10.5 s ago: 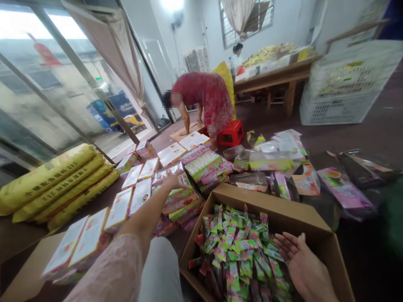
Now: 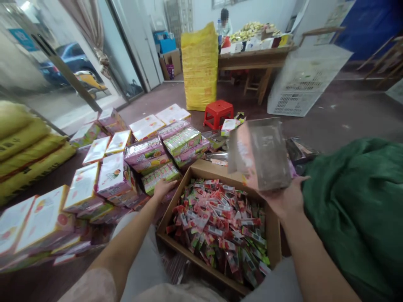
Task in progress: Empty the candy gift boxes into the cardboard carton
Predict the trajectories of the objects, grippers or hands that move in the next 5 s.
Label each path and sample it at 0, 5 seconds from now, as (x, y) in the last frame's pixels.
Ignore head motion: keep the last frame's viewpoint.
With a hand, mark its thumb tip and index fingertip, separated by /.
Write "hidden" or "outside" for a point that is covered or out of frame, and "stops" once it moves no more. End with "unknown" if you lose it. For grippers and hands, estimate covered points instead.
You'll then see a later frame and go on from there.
right hand: (296, 174)/(271, 169) (257, 186)/(245, 181)

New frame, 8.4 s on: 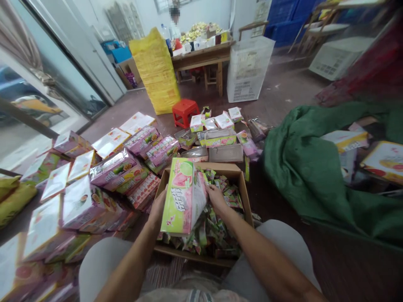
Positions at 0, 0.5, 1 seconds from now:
green and pink candy gift box: (183, 197) (173, 194) (166, 205)
right hand: (203, 183)/(204, 189) (201, 178)/(201, 182) (193, 182)/(190, 186)

